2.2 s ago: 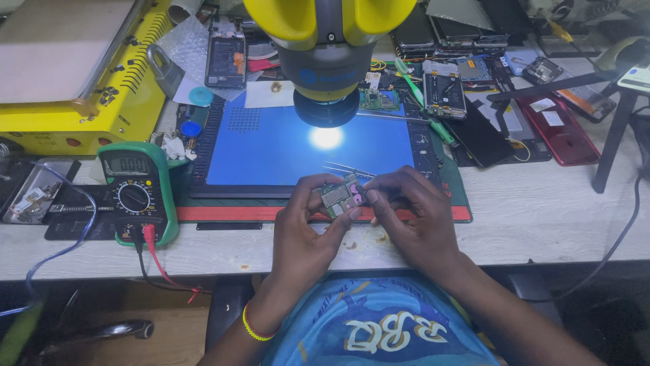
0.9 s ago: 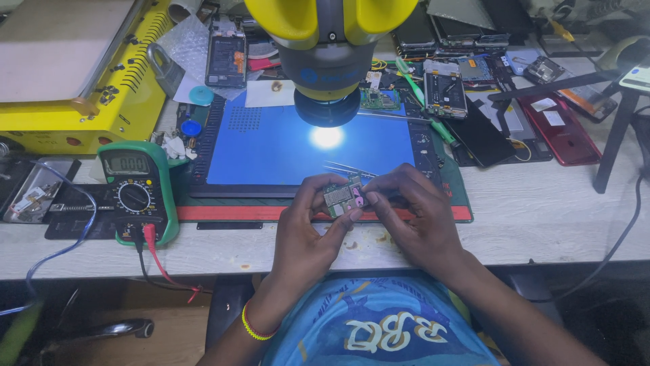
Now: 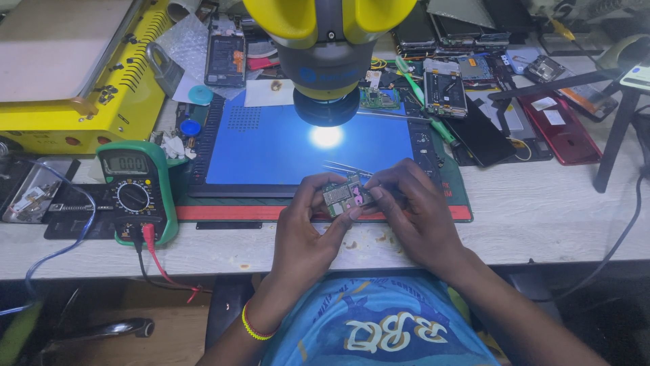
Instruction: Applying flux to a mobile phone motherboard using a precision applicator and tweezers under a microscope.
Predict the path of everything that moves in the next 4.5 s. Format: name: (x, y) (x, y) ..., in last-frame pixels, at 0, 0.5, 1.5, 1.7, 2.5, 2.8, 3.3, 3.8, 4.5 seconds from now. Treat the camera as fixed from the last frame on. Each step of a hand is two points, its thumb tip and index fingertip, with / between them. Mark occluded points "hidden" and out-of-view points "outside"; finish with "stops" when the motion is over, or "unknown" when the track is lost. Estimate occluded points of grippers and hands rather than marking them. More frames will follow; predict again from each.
left hand: (356, 212)/(342, 176) (359, 212)/(344, 175) (357, 208)/(338, 173) (353, 210)/(335, 177) (354, 209)/(336, 174) (352, 208)/(336, 173) (355, 208)/(341, 167) (348, 212)/(335, 163) (353, 219)/(342, 164)
right hand: (379, 188)/(369, 184) (380, 189)/(367, 187) (373, 195)/(361, 192) (372, 198)/(361, 195) (380, 191)/(370, 189) (375, 196)/(363, 193) (373, 196)/(359, 193) (376, 193)/(364, 191) (377, 201)/(361, 203)

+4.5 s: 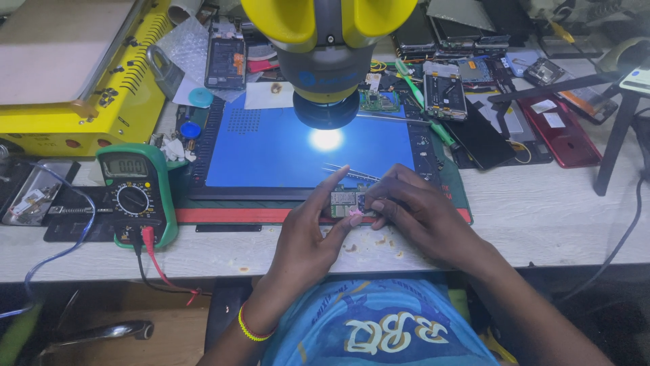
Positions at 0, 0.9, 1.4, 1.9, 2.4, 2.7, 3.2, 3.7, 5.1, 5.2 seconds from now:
right hand: (376, 203)/(360, 205) (377, 202)/(363, 201) (379, 195)/(369, 189) (379, 202)/(369, 198) (377, 203)/(366, 200) (375, 204)/(368, 196) (373, 206)/(364, 196) (371, 205)/(363, 197) stops

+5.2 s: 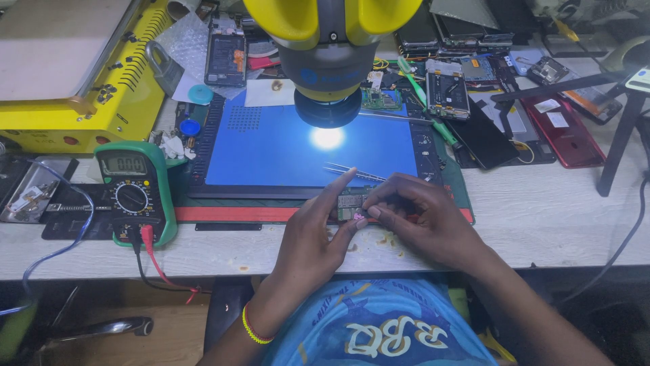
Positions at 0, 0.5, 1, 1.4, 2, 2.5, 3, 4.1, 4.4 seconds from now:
small phone motherboard: (354, 204) (355, 204) (354, 201) (351, 200) (354, 202) (346, 192) stops
small dark scalpel blade: (362, 209) (367, 206) (373, 199) (373, 202) (371, 205) (367, 195) (363, 200) (360, 203) (360, 205)
left hand: (355, 225)/(349, 169) (360, 224)/(352, 169) (355, 222)/(347, 166) (356, 220)/(346, 164) (358, 218)/(347, 156) (353, 207)/(342, 164) (351, 204)/(342, 164) stops
right hand: (371, 212)/(362, 201) (380, 208)/(371, 202) (383, 201)/(375, 194) (381, 208)/(373, 201) (379, 211)/(372, 201) (378, 199)/(376, 187) (371, 204)/(368, 194) (367, 206)/(364, 195) (368, 209)/(363, 198)

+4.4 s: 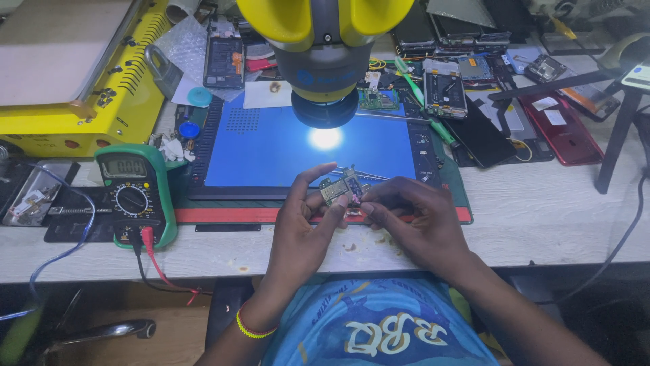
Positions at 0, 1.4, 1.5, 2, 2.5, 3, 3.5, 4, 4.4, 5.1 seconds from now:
small dark scalpel blade: (359, 204) (358, 207) (361, 201) (383, 171) (383, 169) (375, 178) (357, 196) stops
left hand: (347, 200)/(336, 163) (334, 194)/(345, 183) (306, 208)/(313, 197) outside/(82, 343) unknown
right hand: (366, 208)/(361, 197) (363, 216)/(365, 206) (366, 209)/(371, 199) (388, 181)/(398, 173) (391, 178)/(399, 171) (380, 188)/(383, 180) (365, 202)/(361, 190) (365, 202)/(359, 194) stops

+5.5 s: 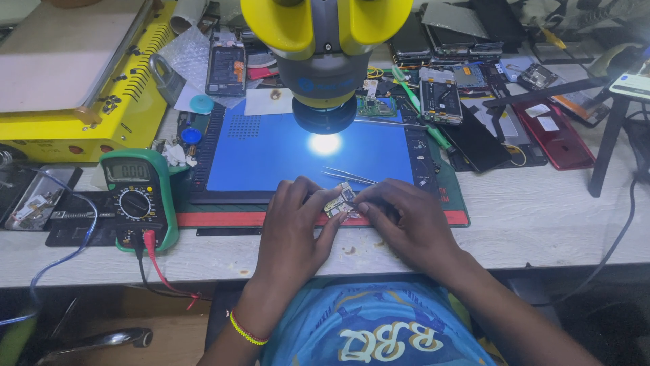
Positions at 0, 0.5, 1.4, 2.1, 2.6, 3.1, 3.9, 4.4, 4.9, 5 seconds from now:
small dark scalpel blade: (353, 203) (350, 205) (350, 207) (351, 207) (351, 212) (366, 186) (358, 200) (358, 205) (355, 209) (352, 211)
right hand: (361, 207)/(354, 200) (361, 206)/(351, 202) (361, 207)/(351, 200) (362, 209)/(352, 201) (364, 210)/(350, 205) (376, 191)/(368, 184) (369, 202)/(360, 194) (369, 207)/(359, 201) (364, 209)/(358, 205) (362, 211)/(354, 204)

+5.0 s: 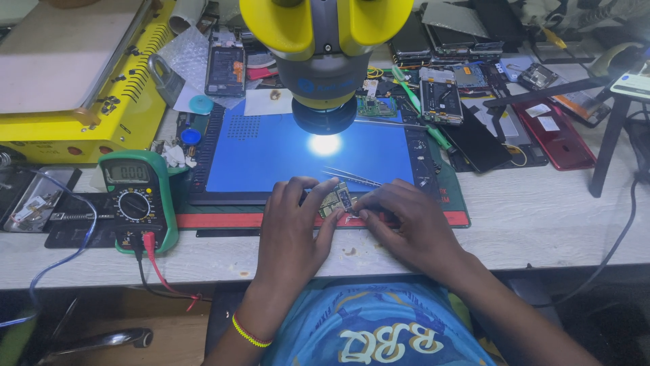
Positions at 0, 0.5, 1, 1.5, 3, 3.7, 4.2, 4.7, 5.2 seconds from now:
small dark scalpel blade: (352, 210) (356, 199) (356, 200) (354, 202) (355, 200) (354, 202) (354, 201) (357, 203) (364, 203)
right hand: (362, 210)/(354, 203) (366, 201)/(358, 195) (366, 202)/(358, 196) (370, 201)/(354, 198) (366, 203)/(357, 197) (365, 203)/(356, 198) (364, 203)/(356, 197) (367, 203)/(358, 197) (376, 201)/(367, 197)

